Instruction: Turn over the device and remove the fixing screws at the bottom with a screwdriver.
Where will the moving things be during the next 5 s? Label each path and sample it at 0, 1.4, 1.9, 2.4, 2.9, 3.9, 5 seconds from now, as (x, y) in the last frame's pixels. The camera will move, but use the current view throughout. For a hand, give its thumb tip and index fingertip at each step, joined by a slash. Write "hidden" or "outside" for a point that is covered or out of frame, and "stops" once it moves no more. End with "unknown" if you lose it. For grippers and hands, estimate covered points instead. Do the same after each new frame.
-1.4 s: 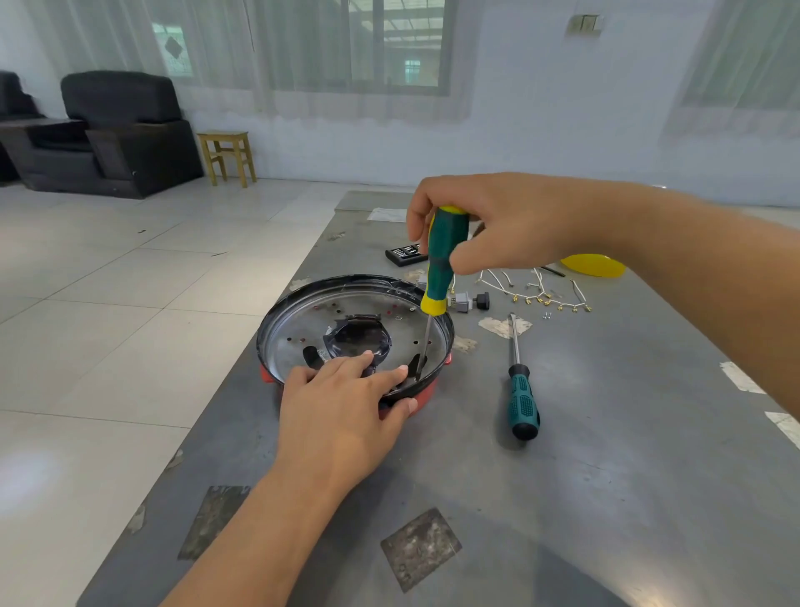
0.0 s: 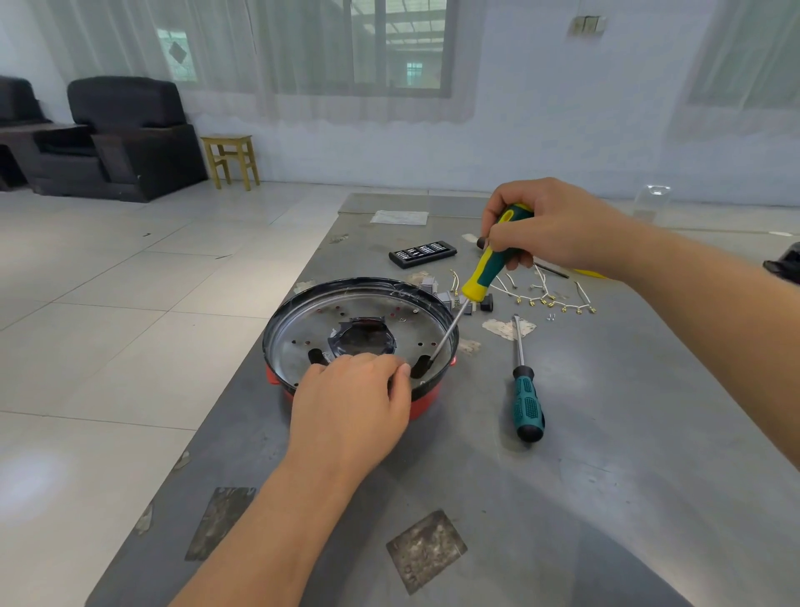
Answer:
green and yellow screwdriver: (479, 283) (528, 235) (464, 342) (457, 361) (507, 325) hidden (596, 370)
round metal base with black rim: (360, 338) (362, 339) (362, 339) (362, 339) (362, 339) (363, 338) (384, 348)
red plastic ring casing: (360, 372) (364, 375) (364, 375) (364, 375) (362, 374) (363, 370) (388, 383)
small silver screw: (422, 370) hidden (427, 349) hidden hidden (553, 317) hidden
left hand: (400, 360)/(396, 380) (416, 352)/(422, 349) (416, 347)/(418, 357) (406, 350)/(403, 379) (422, 380)/(411, 367) (424, 394)/(414, 386) (403, 419)/(409, 411)
right hand: (491, 241)/(488, 237) (522, 168)/(538, 178) (437, 348)/(428, 341) (415, 365)/(418, 360) (480, 326)/(474, 322) (561, 319)/(562, 319) (535, 323)/(539, 330)

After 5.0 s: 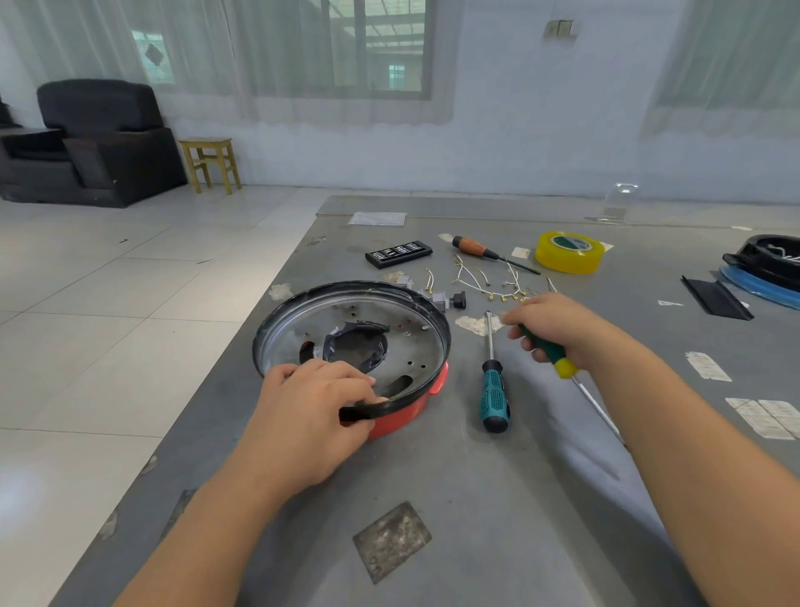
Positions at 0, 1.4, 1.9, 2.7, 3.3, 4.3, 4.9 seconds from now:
green and yellow screwdriver: (561, 362) (457, 351) (404, 308) (449, 288) (432, 285) (432, 294) (429, 299)
round metal base with black rim: (351, 347) (334, 351) stops
red plastic ring casing: (356, 380) hidden (337, 385) stops
left hand: (371, 416)/(377, 408) (422, 394)/(395, 405) (371, 361)/(369, 378) (403, 411)/(388, 383) (400, 419)/(385, 398) (400, 422)/(377, 411) (401, 416)/(378, 408)
right hand: (503, 319)/(508, 325) (436, 286)/(444, 294) (393, 295)/(409, 246) (436, 270)/(457, 213) (410, 264)/(435, 202) (392, 227)/(415, 252) (404, 242)/(416, 250)

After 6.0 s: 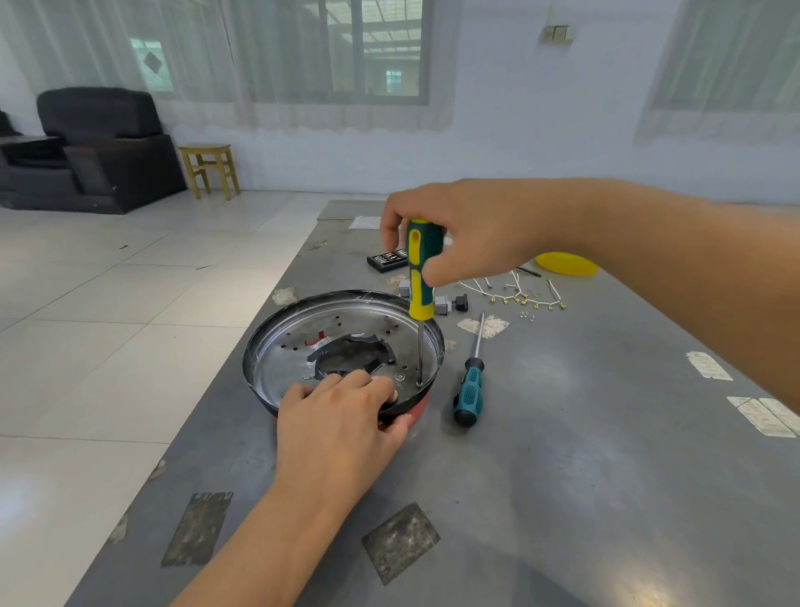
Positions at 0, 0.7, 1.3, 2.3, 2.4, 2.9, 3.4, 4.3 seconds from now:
green and yellow screwdriver: (421, 300) (436, 301) (431, 298) (455, 283) (451, 282) (440, 280) (481, 259) (440, 356)
small silver screw: (419, 384) (420, 384) (420, 383) (412, 371) (406, 368) (385, 372) hidden hidden
left hand: (409, 415)/(387, 410) (411, 409)/(387, 404) (411, 408)/(385, 404) (411, 375)/(386, 392) (403, 368)/(386, 378) (387, 370)/(374, 408) (385, 370)/(369, 416) (387, 368)/(384, 398)
right hand: (413, 267)/(396, 251) (403, 247)/(432, 245) (439, 257)/(412, 239) (467, 244)/(459, 235) (470, 239)/(459, 233) (462, 237)/(451, 231) (488, 207)/(491, 201) (404, 384)/(398, 370)

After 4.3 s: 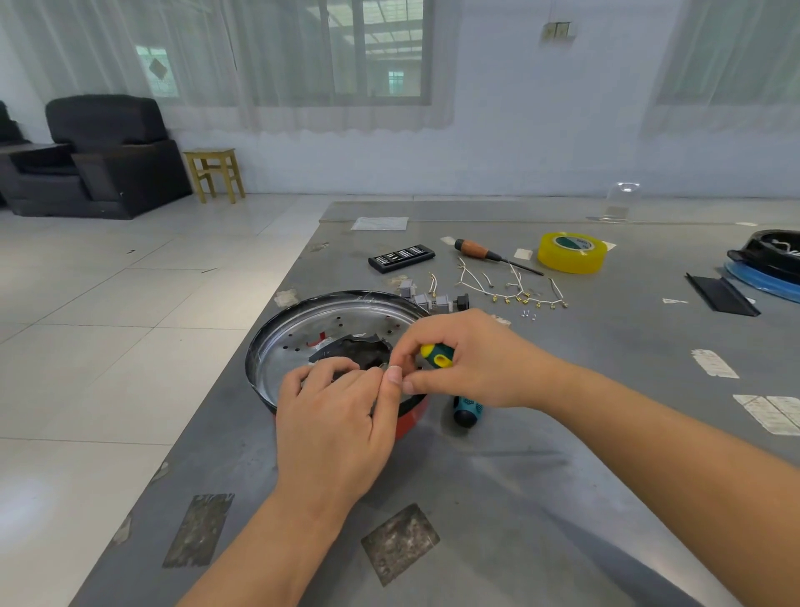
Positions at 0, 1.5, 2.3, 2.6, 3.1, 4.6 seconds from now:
green and yellow screwdriver: (438, 355) hidden (571, 327) (589, 330) (527, 383) (490, 361)
teal and black screwdriver: (468, 408) (468, 408) (468, 408) (468, 408) (468, 408) (466, 369)
red plastic ring casing: (346, 387) (354, 380) (348, 392) (350, 396) (347, 392) (328, 385)
left hand: (385, 368)/(382, 398) (410, 409)/(394, 405) (414, 398)/(394, 401) (414, 404)/(396, 405) (410, 422)/(392, 406) (400, 401)/(376, 398)
right hand: (402, 384)/(396, 370) (538, 310)/(535, 313) (574, 269)/(575, 258) (552, 265)/(552, 259) (498, 404)/(489, 378) (440, 371)/(486, 363)

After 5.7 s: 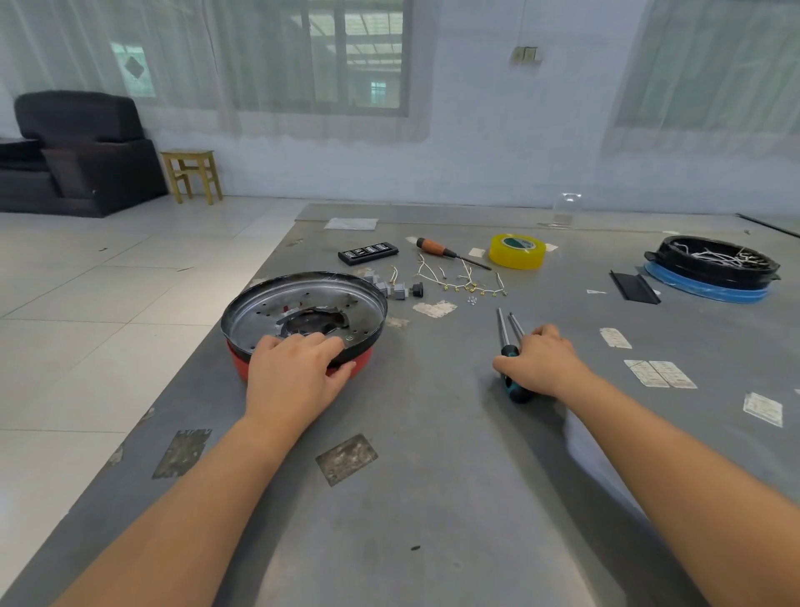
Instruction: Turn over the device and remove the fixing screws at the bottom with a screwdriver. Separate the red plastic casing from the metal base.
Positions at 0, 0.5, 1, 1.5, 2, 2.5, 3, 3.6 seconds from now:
round metal base with black rim: (305, 320) (330, 319) (407, 299) (445, 304) (394, 361) (389, 361) (416, 353) (417, 354)
red plastic ring casing: (301, 348) (298, 335) (298, 335) (289, 330) (282, 315) (295, 323) (307, 293) (258, 329)
left hand: (345, 367)/(329, 366) (361, 368)/(352, 361) (348, 371)/(314, 304) (311, 368)/(317, 361) (307, 361)/(314, 348) (318, 364)/(323, 350) (301, 332)/(298, 319) (194, 347)/(202, 334)
right hand: (499, 360)/(522, 364) (433, 361)/(435, 303) (452, 346)/(436, 323) (471, 312)/(484, 297) (429, 357)/(474, 330) (363, 395)/(380, 351) (388, 386)/(405, 351) (300, 381)/(310, 367)

